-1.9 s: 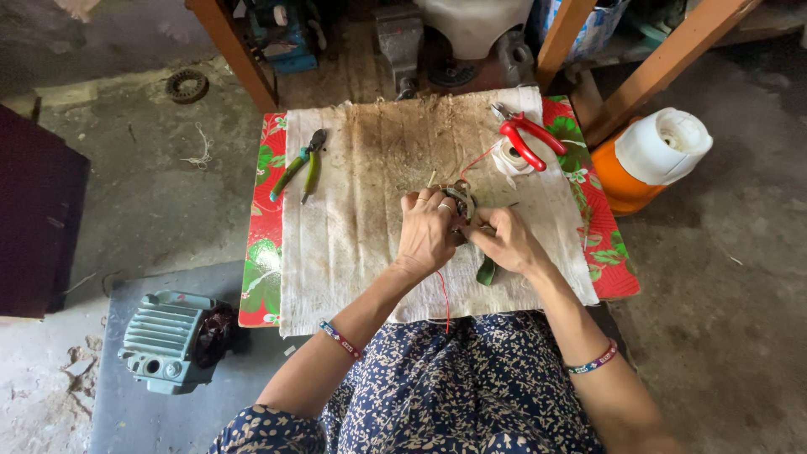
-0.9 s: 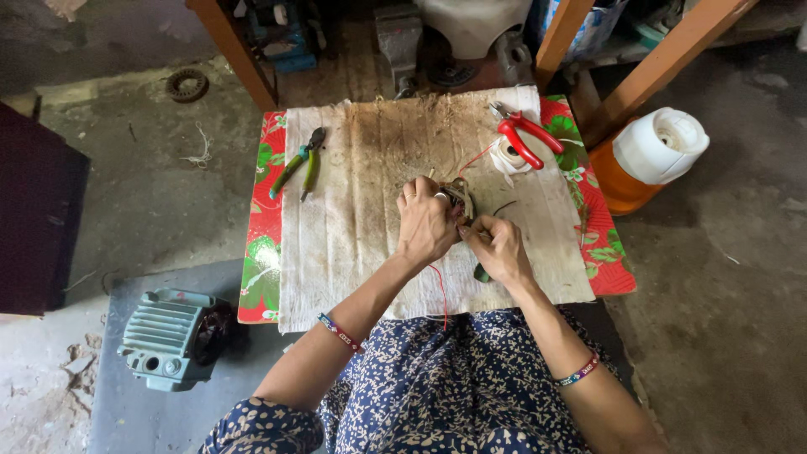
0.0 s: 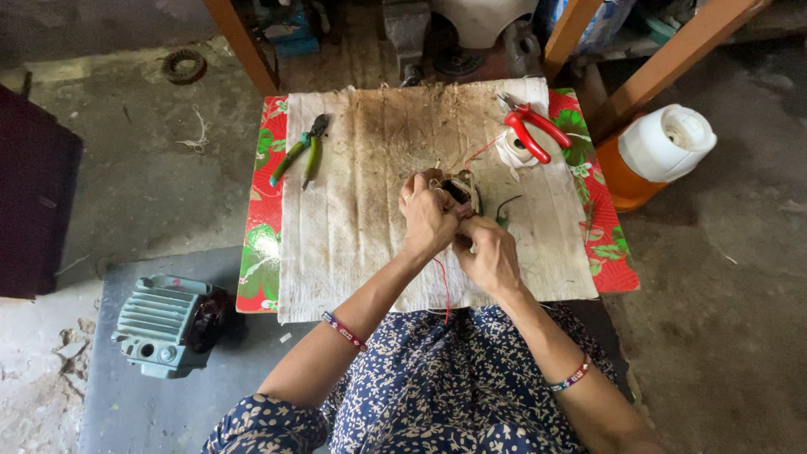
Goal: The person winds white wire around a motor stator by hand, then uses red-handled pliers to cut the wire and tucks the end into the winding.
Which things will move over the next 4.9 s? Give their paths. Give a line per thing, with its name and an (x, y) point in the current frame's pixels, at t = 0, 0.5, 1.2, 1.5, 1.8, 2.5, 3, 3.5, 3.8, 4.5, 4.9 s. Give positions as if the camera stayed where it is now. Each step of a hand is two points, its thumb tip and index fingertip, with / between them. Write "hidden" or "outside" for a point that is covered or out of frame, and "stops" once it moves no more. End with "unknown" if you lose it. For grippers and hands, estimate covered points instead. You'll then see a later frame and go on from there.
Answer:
length of white binding wire: hidden hidden (473, 204) (473, 205) (470, 205) (468, 207) (470, 210) (470, 210) (469, 210) (468, 219) (469, 220)
left hand: (463, 209)/(454, 209) (464, 211)/(454, 213) (459, 212)/(455, 210) (461, 209)/(456, 210) (457, 209)/(454, 207) (459, 225)/(450, 215) stops
right hand: (456, 240)/(458, 232) (462, 231)/(455, 223) (471, 205)/(476, 203) (464, 210)/(472, 207) (464, 210)/(468, 204) (466, 212)/(464, 204) (469, 214)/(462, 207) (462, 220)/(459, 210) stops

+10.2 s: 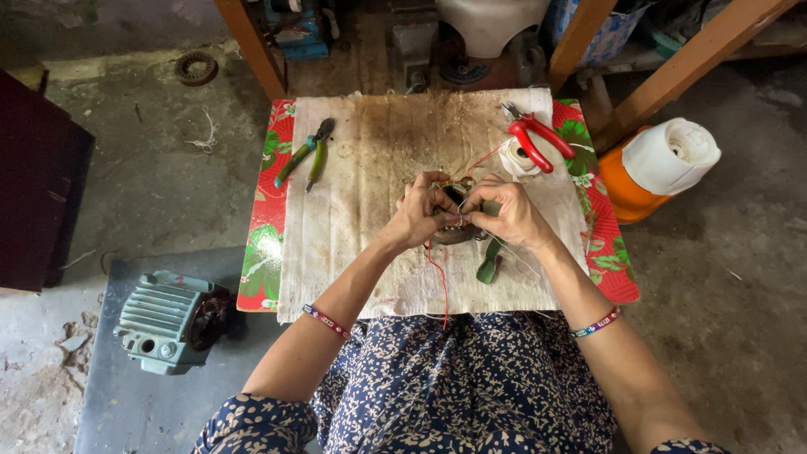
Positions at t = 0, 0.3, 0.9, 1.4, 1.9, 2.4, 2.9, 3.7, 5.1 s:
motor stator with copper windings: (455, 207) (455, 207) (455, 208) (456, 208) (457, 206) (460, 199) (455, 198) (452, 191) (447, 195)
length of white binding wire: (470, 219) (471, 218) (479, 215) (493, 233) (505, 227) (486, 205) (488, 178) (478, 183) (523, 201)
left hand: (457, 223)/(454, 217) (458, 222)/(454, 218) (455, 222)/(454, 218) (451, 222)/(450, 217) (452, 213)/(453, 197) (457, 227)/(461, 212) (456, 226)/(461, 220) (459, 220)/(452, 215) (391, 200)/(373, 177)
right hand: (469, 219)/(470, 212) (470, 218)/(470, 211) (485, 216)/(488, 211) (517, 248)/(522, 246) (530, 228)/(539, 222) (475, 225)/(488, 210) (478, 225)/(483, 228) (482, 225)/(482, 225) (533, 138)/(552, 121)

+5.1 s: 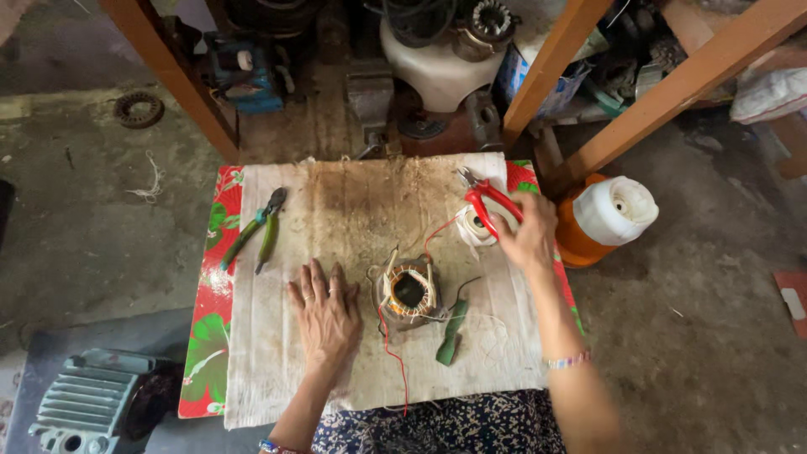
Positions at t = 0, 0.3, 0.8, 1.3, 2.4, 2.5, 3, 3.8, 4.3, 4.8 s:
motor stator with copper windings: (407, 294) (407, 294) (416, 295) (415, 294) (388, 257) stops
red-handled pliers: (487, 201) (483, 196) (509, 205) (506, 252) (546, 272) (566, 280) (468, 313) (503, 274) (457, 294) (442, 296)
length of white binding wire: (489, 330) (489, 330) (489, 330) (489, 330) (489, 330) (489, 330) (489, 330) (435, 326) (379, 304) (372, 295)
left hand: (353, 287)/(334, 261) (353, 283)/(336, 262) (428, 328)/(391, 249) (429, 340)/(394, 249) (392, 295)/(348, 226) (419, 312)/(386, 272) (478, 347)/(470, 317) (430, 299)/(423, 279) (390, 293)/(385, 293) (382, 288)/(385, 289)
right hand: (494, 216)/(511, 199) (482, 237)/(495, 205) (509, 247)/(508, 235) (523, 300)/(517, 287) (573, 342)/(563, 333) (579, 356)/(570, 340) (469, 371)/(463, 336) (507, 308)/(496, 302) (473, 337)/(451, 322) (451, 330)/(441, 324)

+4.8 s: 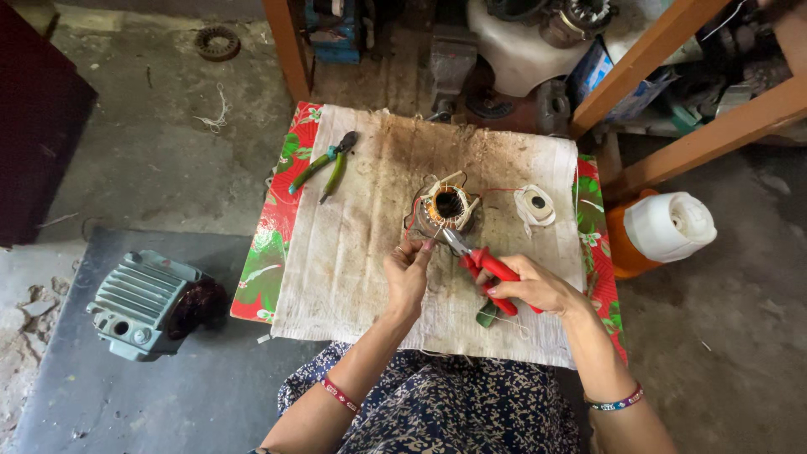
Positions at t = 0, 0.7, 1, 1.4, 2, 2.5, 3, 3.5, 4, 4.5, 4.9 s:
red-handled pliers: (483, 265) (477, 256) (478, 255) (476, 257) (474, 255) (471, 259) (468, 262) (466, 271) (548, 263) (546, 272) (546, 272)
length of white binding wire: (436, 236) (427, 236) (429, 235) (429, 235) (435, 224) (447, 221) (453, 216) (488, 289) (501, 299) (583, 257) (617, 190)
left hand: (430, 243)/(433, 245) (431, 243)/(433, 245) (432, 243)/(434, 246) (433, 243)/(434, 244) (427, 252)/(427, 241) (418, 260)/(428, 241) (419, 259)/(426, 243) (417, 259)/(424, 245) (425, 254)/(430, 248) (529, 258)/(532, 258) (431, 217)/(407, 194)
right hand: (494, 292)/(483, 286) (489, 287)/(487, 284) (489, 289)/(493, 280) (474, 290)/(476, 254) (470, 286)/(483, 269) (466, 288)/(483, 273) (464, 287)/(479, 276) (476, 295)/(473, 267) (541, 290)/(567, 258) (518, 300)/(512, 278) (574, 221)/(582, 213)

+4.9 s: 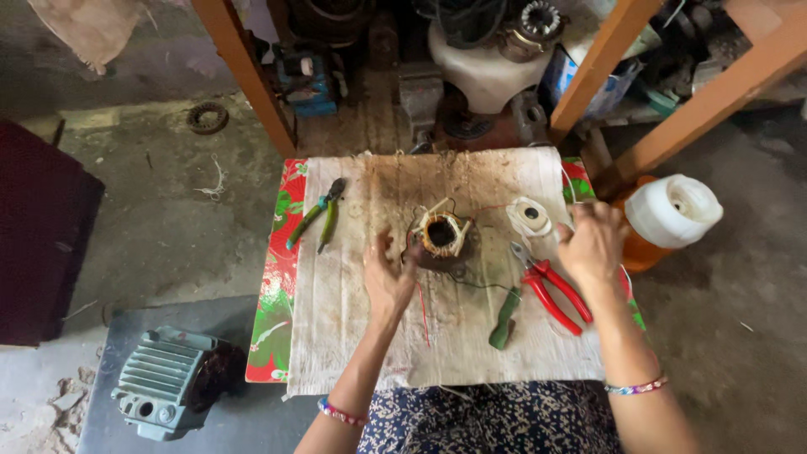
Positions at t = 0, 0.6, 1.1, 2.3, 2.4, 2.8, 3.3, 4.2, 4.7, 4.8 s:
motor stator with copper windings: (441, 240) (441, 238) (435, 235) (432, 225) (436, 226) (443, 221) (441, 232) (443, 226) stops
left hand: (417, 244)/(391, 226) (402, 236)/(404, 241) (375, 196)/(389, 209) (398, 197)/(406, 208) (399, 196)/(405, 207) (415, 227)/(411, 197) (419, 231)/(419, 203) (418, 222)/(422, 202) stops
right hand: (561, 219)/(567, 209) (453, 199)/(448, 193) (472, 191)/(460, 190) (473, 225)/(473, 226) (470, 235)/(470, 233) (478, 237)/(472, 225) (475, 232)/(471, 219) (435, 256)/(444, 241) stops

